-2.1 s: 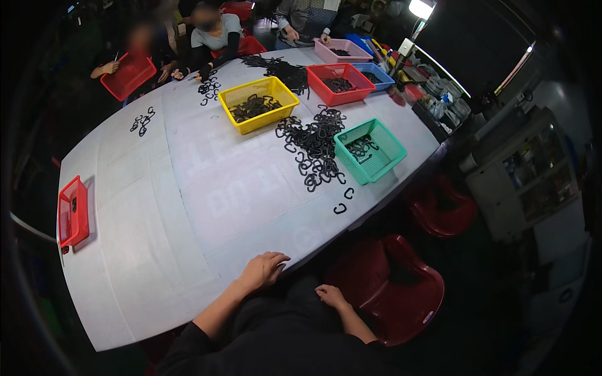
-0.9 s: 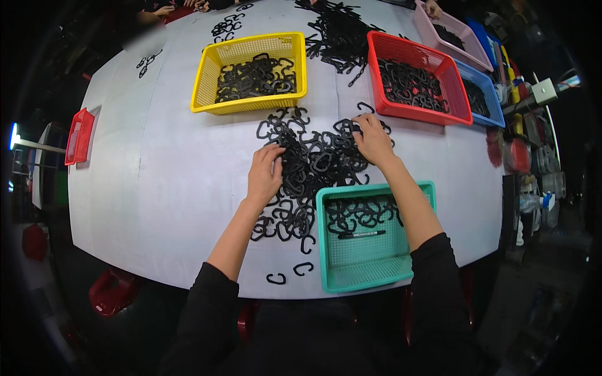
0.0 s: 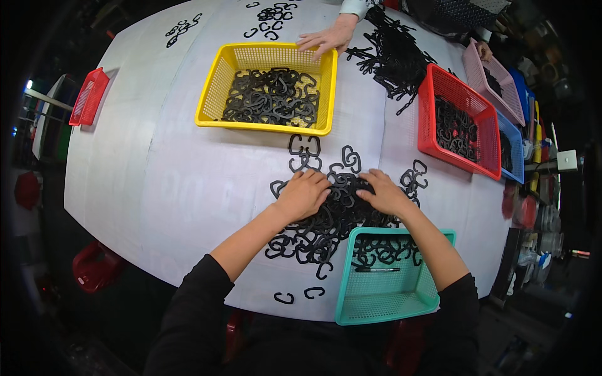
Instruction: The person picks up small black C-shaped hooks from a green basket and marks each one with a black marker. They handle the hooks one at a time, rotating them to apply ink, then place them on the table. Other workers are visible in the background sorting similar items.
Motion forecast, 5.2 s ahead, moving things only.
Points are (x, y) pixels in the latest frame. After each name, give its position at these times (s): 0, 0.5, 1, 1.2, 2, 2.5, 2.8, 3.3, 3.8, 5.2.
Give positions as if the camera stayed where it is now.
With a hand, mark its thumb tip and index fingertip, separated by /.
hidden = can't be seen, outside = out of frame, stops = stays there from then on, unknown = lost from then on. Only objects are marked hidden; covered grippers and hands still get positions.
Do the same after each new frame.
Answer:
green plastic basket: (393, 275) (393, 275) (393, 275) (393, 275) (404, 257) (411, 273) (408, 276) (398, 290) (301, 347) (298, 323)
left hand: (325, 195)/(327, 185) (322, 183)/(324, 170) (318, 186)/(318, 175) (316, 184)/(318, 171) (262, 256)/(267, 241) (228, 214)/(240, 209) (219, 218)/(233, 214) (250, 294)/(269, 282) (263, 348)/(262, 328) (258, 321)/(256, 306)
right hand: (358, 195)/(361, 174) (354, 178)/(359, 157) (380, 193)/(385, 177) (416, 202)/(423, 184) (445, 257)/(449, 245) (446, 287)/(448, 280) (443, 292)/(446, 281) (431, 314)/(437, 300) (347, 352)/(353, 343) (342, 325)/(348, 319)

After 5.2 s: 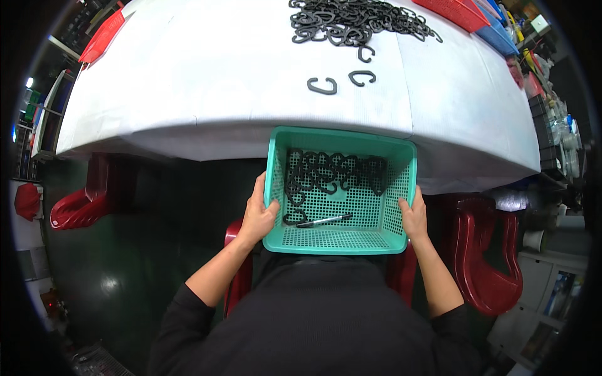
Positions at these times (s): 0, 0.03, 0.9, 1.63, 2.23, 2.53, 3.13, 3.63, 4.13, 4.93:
silver and black marker: (324, 221) (324, 221) (342, 195) (361, 119) (425, 97) (351, 87) (366, 91) (382, 105) (372, 95) (367, 95)
black marker cap: (304, 225) (304, 225) hidden (317, 116) (244, 45) (240, 51) (247, 46) stops
black C-shaped hook: (323, 86) (323, 86) (323, 86) (323, 86) (323, 86) (323, 86) (325, 99) (324, 116) stops
left hand: (274, 202)/(271, 171) (274, 202)/(271, 171) (288, 188)/(286, 159) (310, 126)/(318, 122) (240, 47)/(239, 46) (237, 53)/(231, 44) (325, 104)/(321, 79) (322, 130)/(326, 102) (328, 124)/(327, 94) (331, 127)/(328, 96)
right hand: (402, 199)/(406, 188) (402, 198)/(407, 186) (339, 204)/(337, 198) (388, 143)/(364, 123) (413, 100)/(405, 90) (336, 102)/(337, 79) (337, 108)/(347, 81) (364, 108)/(367, 108) (349, 98)/(359, 109) (343, 100)/(354, 110)

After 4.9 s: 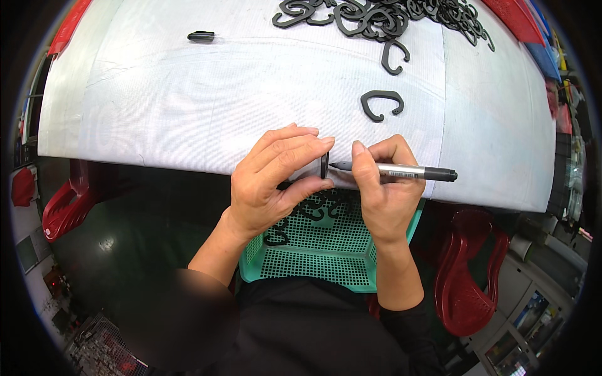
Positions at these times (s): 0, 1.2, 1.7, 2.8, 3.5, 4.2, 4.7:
silver and black marker: (395, 170) (421, 178) (413, 170) hidden (407, 198) (430, 173) (388, 178)
black C-shaped hook: (325, 164) (333, 167) (327, 177) (326, 184) (343, 176) (331, 156) (323, 143)
left hand: (328, 185)/(330, 143) (304, 174)/(330, 158) (304, 176)/(324, 168) (301, 177)/(335, 159) (319, 175)/(342, 126) (308, 164)/(318, 151) (312, 154)/(306, 146)
right hand: (353, 147)/(367, 167) (394, 149)/(399, 172) (377, 144)/(386, 166) unknown

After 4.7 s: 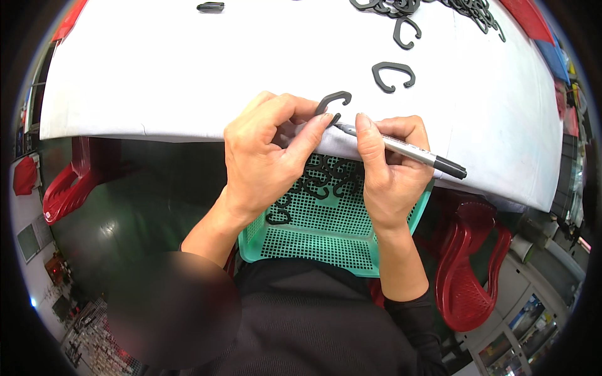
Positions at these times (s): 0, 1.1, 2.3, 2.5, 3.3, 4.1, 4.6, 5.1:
silver and black marker: (401, 148) (410, 154) (400, 133) (406, 136) (421, 110) (414, 114) (442, 148) (400, 133)
black C-shaped hook: (333, 107) (337, 114) (325, 148) (325, 147) (313, 221) stops
black C-shaped hook: (393, 76) (393, 76) (393, 76) (393, 76) (388, 84) (387, 92) (320, 118) (318, 124)
left hand: (321, 120)/(315, 112) (322, 125)/(318, 115) (307, 137)/(325, 121) (296, 138)/(321, 122) (350, 109)/(357, 88) (372, 84)/(379, 72) (318, 111)/(324, 96) (308, 114)/(312, 101)
right hand: (361, 119)/(376, 136) (376, 121)/(389, 139) (350, 113)/(367, 131) (366, 112)/(382, 129) (402, 92)/(410, 76) (398, 94)/(411, 79) (407, 116)/(409, 103) (358, 107)/(372, 130)

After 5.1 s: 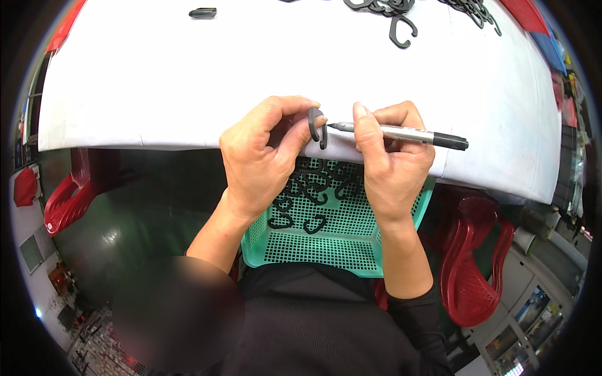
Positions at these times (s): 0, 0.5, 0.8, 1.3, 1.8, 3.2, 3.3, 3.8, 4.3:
silver and black marker: (399, 133) (397, 134) (397, 132) (427, 151) (403, 143) (429, 118) (445, 133) (398, 143) (396, 141)
black C-shaped hook: (317, 127) (318, 128) (319, 128) (333, 105) (334, 99) (350, 106) (328, 92) (331, 96) (332, 96)
left hand: (306, 118)/(310, 104) (304, 121)/(310, 106) (305, 122)/(309, 107) (325, 114)/(312, 110) (329, 108)/(313, 114) (322, 112)/(331, 98) (313, 108)/(312, 94) (320, 107)/(318, 99) (322, 109)/(320, 98)
right hand: (356, 109)/(371, 132) (354, 110)/(368, 129) (355, 109)/(369, 129) (394, 120)/(405, 138) (364, 112)/(377, 129) (391, 81)/(383, 70) (411, 91)/(404, 82) (355, 113)/(370, 130) (354, 112)/(369, 129)

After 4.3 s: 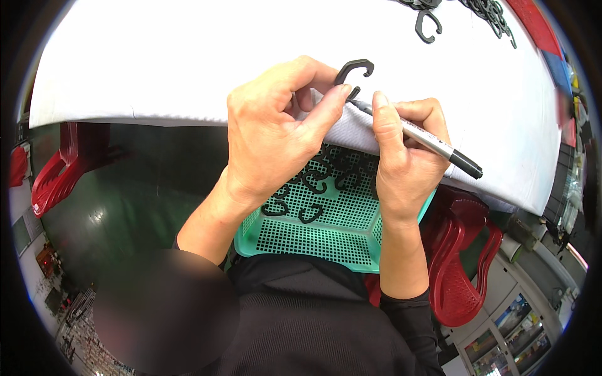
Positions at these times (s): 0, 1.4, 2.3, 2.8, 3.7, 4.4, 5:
silver and black marker: (417, 134) (422, 120) (438, 51) (439, 115) (420, 133) (417, 131) (430, 156)
black C-shaped hook: (353, 79) (342, 123) (324, 202) stops
black C-shaped hook: (428, 25) (428, 25) (422, 30) (402, 76) (338, 103) (338, 104) (357, 87)
left hand: (341, 90)/(341, 79) (306, 114)/(334, 103) (336, 187)/(350, 170) (379, 84)/(413, 58) (320, 91)/(353, 64) (319, 91)/(348, 71) (338, 88)/(362, 49)
right hand: (375, 99)/(390, 118) (374, 92)/(390, 115) (408, 42)/(432, 26) (397, 89)/(405, 71) (386, 94)/(398, 120) (380, 94)/(395, 120) (405, 115)/(416, 137)

